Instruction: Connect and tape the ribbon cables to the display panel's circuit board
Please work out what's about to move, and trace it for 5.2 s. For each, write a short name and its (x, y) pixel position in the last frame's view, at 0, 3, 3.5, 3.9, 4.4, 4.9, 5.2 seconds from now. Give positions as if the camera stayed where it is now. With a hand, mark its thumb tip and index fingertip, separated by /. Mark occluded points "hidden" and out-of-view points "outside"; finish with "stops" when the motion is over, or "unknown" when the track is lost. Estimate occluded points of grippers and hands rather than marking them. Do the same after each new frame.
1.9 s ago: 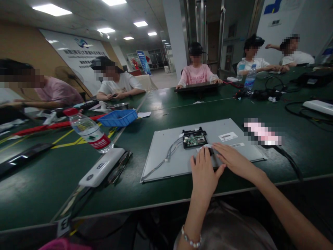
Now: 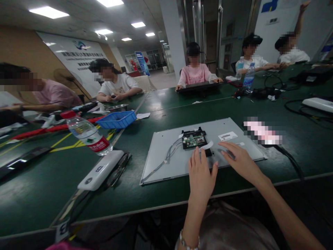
white tape strip: (207, 146) (222, 134) stops
grey wire cable bundle: (167, 159) (167, 159) (146, 179) (144, 180) (145, 181) (144, 180) (168, 156)
left hand: (214, 163)/(205, 150) (216, 168)/(207, 152) (188, 132)/(185, 130) (184, 134)/(181, 134) (179, 136)/(181, 138) (176, 136)/(176, 139) (174, 134)/(173, 137)

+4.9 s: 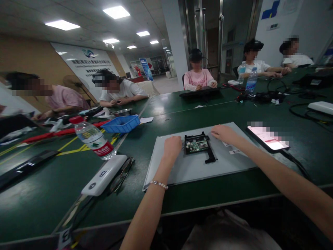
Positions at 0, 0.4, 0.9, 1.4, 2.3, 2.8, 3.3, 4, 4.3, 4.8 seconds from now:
grey wire cable bundle: (148, 185) (172, 160) (171, 161) (171, 161) (155, 179) (166, 169) stops
left hand: (180, 140)/(180, 143) (178, 138)/(177, 141) (178, 139)/(178, 138) (180, 141)/(179, 143) (195, 142)/(188, 144) (198, 145)/(190, 143) (198, 146)/(190, 141) (197, 146)/(189, 141) (197, 146)/(189, 140) (197, 146)/(188, 138)
right hand: (213, 132)/(212, 134) (219, 126)/(218, 128) (219, 126)/(215, 128) (214, 133)/(213, 135) (214, 134)/(212, 134) (215, 132)/(214, 133) (214, 130)/(212, 131) (200, 134)/(199, 137) (200, 134)/(198, 135) (202, 129)/(199, 129)

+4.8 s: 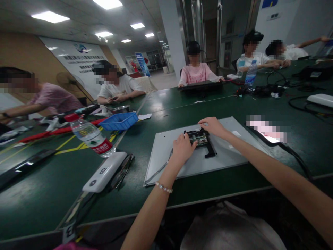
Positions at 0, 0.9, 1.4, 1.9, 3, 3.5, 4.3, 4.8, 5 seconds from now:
white tape strip: (235, 133) (235, 133) (225, 135) (216, 141) (212, 147) stops
grey wire cable bundle: (165, 164) (166, 164) (166, 164) (166, 164) (166, 164) (166, 164) (166, 164) (154, 178) (153, 178)
left hand: (196, 141)/(187, 134) (193, 135)/(188, 122) (192, 133)/(192, 121) (205, 138)/(206, 133) (206, 148)/(208, 146) (204, 150)/(211, 144) (204, 149)/(215, 146) (186, 133)/(190, 130) (182, 133)/(184, 133)
right hand: (201, 124)/(198, 124) (232, 125)/(233, 129) (227, 134)/(230, 134) (217, 141)/(217, 141) (217, 145)/(213, 144) (217, 148)/(212, 146) (217, 148)/(213, 147) (216, 133)/(214, 135) (218, 134)/(216, 137)

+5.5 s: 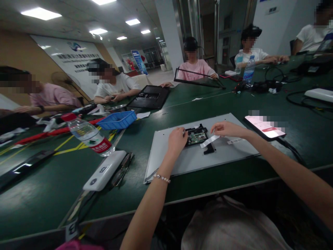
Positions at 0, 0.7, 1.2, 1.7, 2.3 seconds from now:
white tape strip: (210, 140) (218, 127) (234, 129) stops
grey wire cable bundle: (152, 174) (152, 175) (150, 176) (149, 178) (173, 154)
left hand: (186, 132)/(185, 132) (183, 134)/(184, 133) (177, 133)/(180, 131) (175, 135)/(177, 134) (173, 132)/(175, 133)
right hand: (215, 134)/(212, 134) (216, 124)/(212, 122) (197, 128)/(195, 129) (207, 122)/(203, 124) (210, 118)/(207, 120)

